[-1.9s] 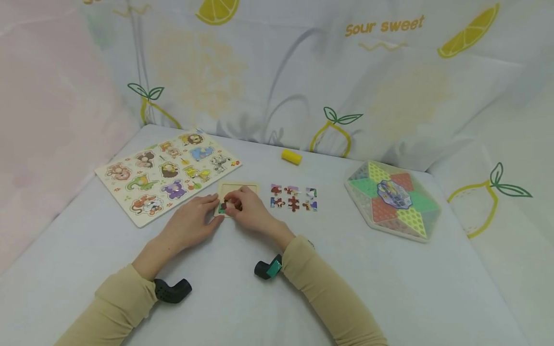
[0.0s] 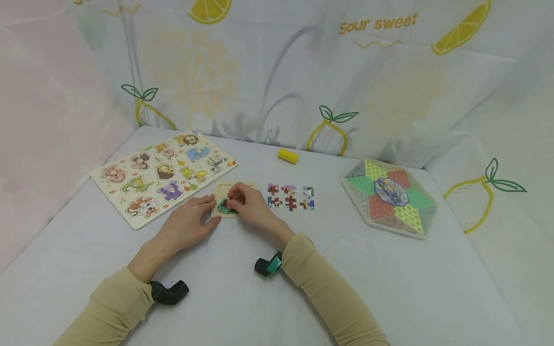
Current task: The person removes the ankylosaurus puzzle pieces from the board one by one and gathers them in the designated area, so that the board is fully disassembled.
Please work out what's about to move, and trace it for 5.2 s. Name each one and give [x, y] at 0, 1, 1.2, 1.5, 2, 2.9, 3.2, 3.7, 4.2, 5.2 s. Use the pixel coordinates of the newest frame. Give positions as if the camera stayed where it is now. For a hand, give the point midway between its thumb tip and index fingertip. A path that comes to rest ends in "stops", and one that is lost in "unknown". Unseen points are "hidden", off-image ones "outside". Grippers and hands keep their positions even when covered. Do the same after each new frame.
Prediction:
green and brown corner puzzle piece: [224, 206] [241, 206] [259, 204] [273, 208] [274, 217] stops
right hand: [222, 200] [236, 199] [256, 198] [271, 203] [271, 210] [268, 213] [268, 217] stops

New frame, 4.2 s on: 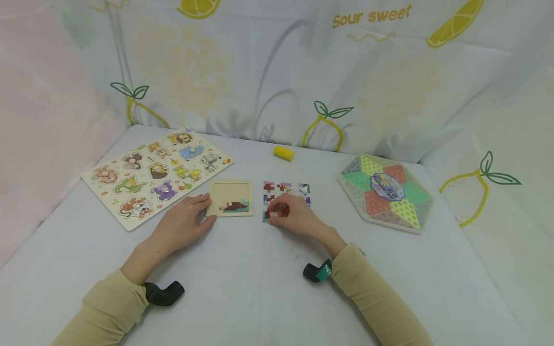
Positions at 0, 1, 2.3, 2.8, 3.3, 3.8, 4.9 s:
right hand: [264, 217] [264, 217] [264, 217] [246, 202] [219, 207] stops

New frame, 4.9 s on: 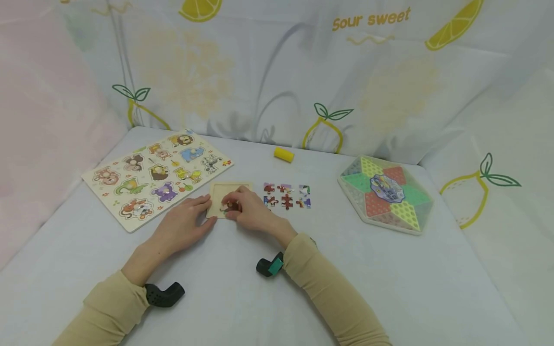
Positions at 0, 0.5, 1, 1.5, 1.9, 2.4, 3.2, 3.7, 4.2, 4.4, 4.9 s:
dark red edge puzzle piece: [230, 206] [230, 206] [231, 206] [230, 205] [233, 205] [239, 204] [280, 200] [291, 205] [289, 210] [289, 213] [287, 216]
right hand: [219, 210] [219, 211] [219, 210] [219, 209] [223, 208] [228, 208] [273, 202] [288, 206] [287, 211] stops

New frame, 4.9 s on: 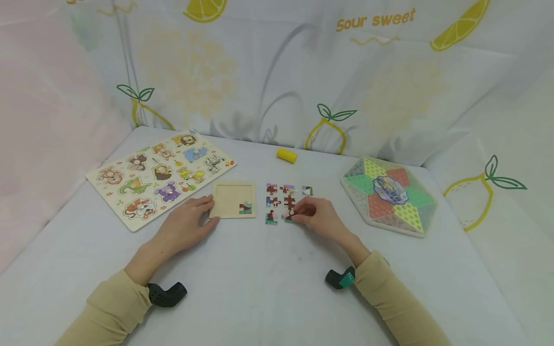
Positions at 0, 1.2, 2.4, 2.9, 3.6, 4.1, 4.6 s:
right hand: [288, 216] [287, 217] [287, 217] [287, 218] [288, 217] [268, 202] [240, 203]

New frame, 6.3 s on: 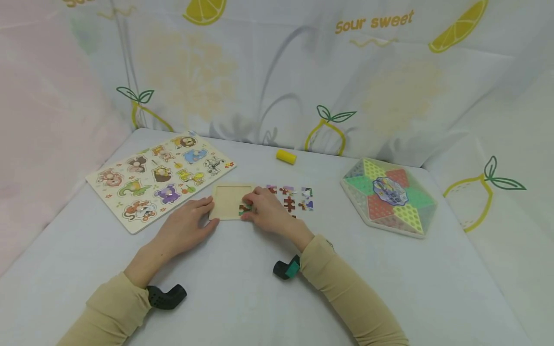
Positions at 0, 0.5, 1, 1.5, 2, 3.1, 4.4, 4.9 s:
green corner puzzle piece with red tail: [245, 209] [245, 208] [245, 207] [245, 208] [245, 208] [250, 207] [311, 219] [309, 220]
right hand: [236, 211] [237, 211] [236, 210] [234, 213] [235, 213] [240, 207] [308, 215] [306, 215]

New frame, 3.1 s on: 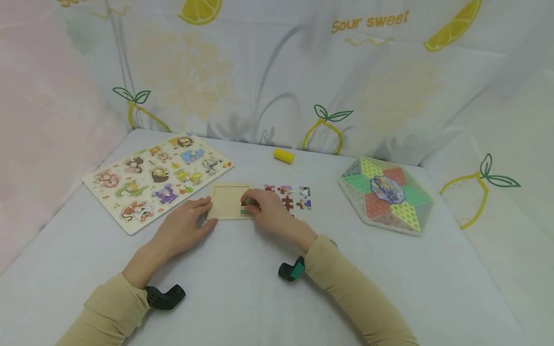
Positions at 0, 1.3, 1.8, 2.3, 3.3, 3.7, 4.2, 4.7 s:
green corner puzzle piece with red tail: [248, 207] [309, 218] stops
right hand: [238, 207] [305, 214] [304, 214] [304, 215] [304, 218] stops

